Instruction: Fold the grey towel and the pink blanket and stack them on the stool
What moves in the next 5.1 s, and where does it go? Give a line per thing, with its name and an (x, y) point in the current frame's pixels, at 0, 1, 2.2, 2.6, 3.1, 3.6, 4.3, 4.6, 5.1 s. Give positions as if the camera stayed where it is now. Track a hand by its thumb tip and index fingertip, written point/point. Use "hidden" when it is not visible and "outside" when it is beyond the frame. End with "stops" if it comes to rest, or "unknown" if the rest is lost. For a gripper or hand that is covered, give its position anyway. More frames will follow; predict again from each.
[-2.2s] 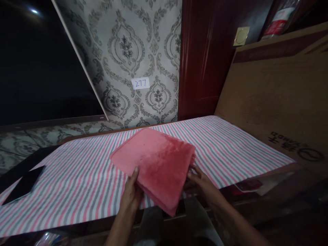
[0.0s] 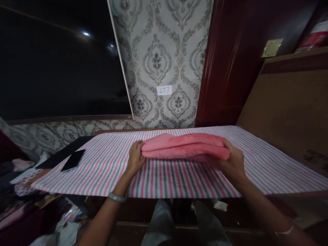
folded pink blanket: (184, 146) (195, 162) (188, 158) stops
left hand: (147, 155)/(147, 145) (159, 139)/(157, 140) (178, 142)/(174, 137) (166, 141)/(162, 137) (166, 141)/(163, 138) (166, 141)/(162, 137) (166, 141)/(162, 137) stops
right hand: (209, 147)/(210, 144) (213, 142)/(208, 147) (191, 141)/(191, 138) (193, 142)/(191, 138) (183, 162)/(179, 158) (185, 158)/(185, 162) (192, 145)/(189, 141) (192, 147)/(192, 138) (192, 148)/(192, 141)

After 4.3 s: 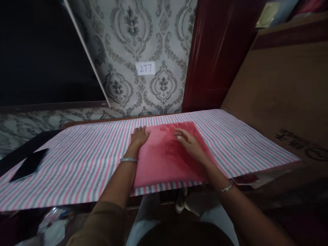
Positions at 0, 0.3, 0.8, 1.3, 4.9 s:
folded pink blanket: (168, 154) (168, 154) (168, 154) (171, 161) hidden
left hand: (149, 131)/(146, 126) (149, 130)/(146, 126) (147, 131)/(144, 126) (135, 141)/(129, 138) unknown
right hand: (177, 135)/(174, 129) (177, 136)/(178, 126) (177, 137)/(178, 129) (200, 146)/(201, 140) unknown

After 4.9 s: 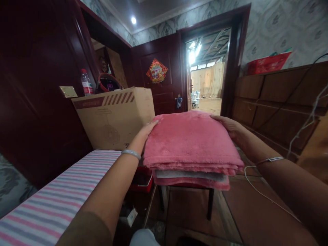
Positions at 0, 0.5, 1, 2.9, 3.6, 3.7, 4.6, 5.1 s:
folded pink blanket: (191, 141) (193, 140) (193, 139) (192, 137) (193, 139) (197, 138) (192, 145) (192, 145)
right hand: (208, 118)/(204, 119) (206, 119)/(205, 114) (206, 116)/(206, 112) (192, 118)/(191, 114) (188, 120)/(187, 116) (189, 117)/(189, 113) outside outside

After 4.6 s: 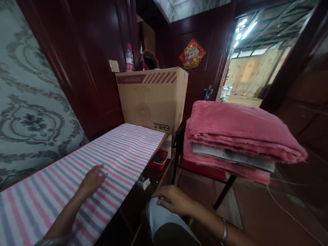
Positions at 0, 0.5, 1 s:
left hand: (106, 172)/(105, 166) (97, 182)/(99, 174) (96, 183)/(97, 176)
right hand: (158, 204)/(151, 199) (166, 200)/(165, 200) (137, 185)/(137, 186)

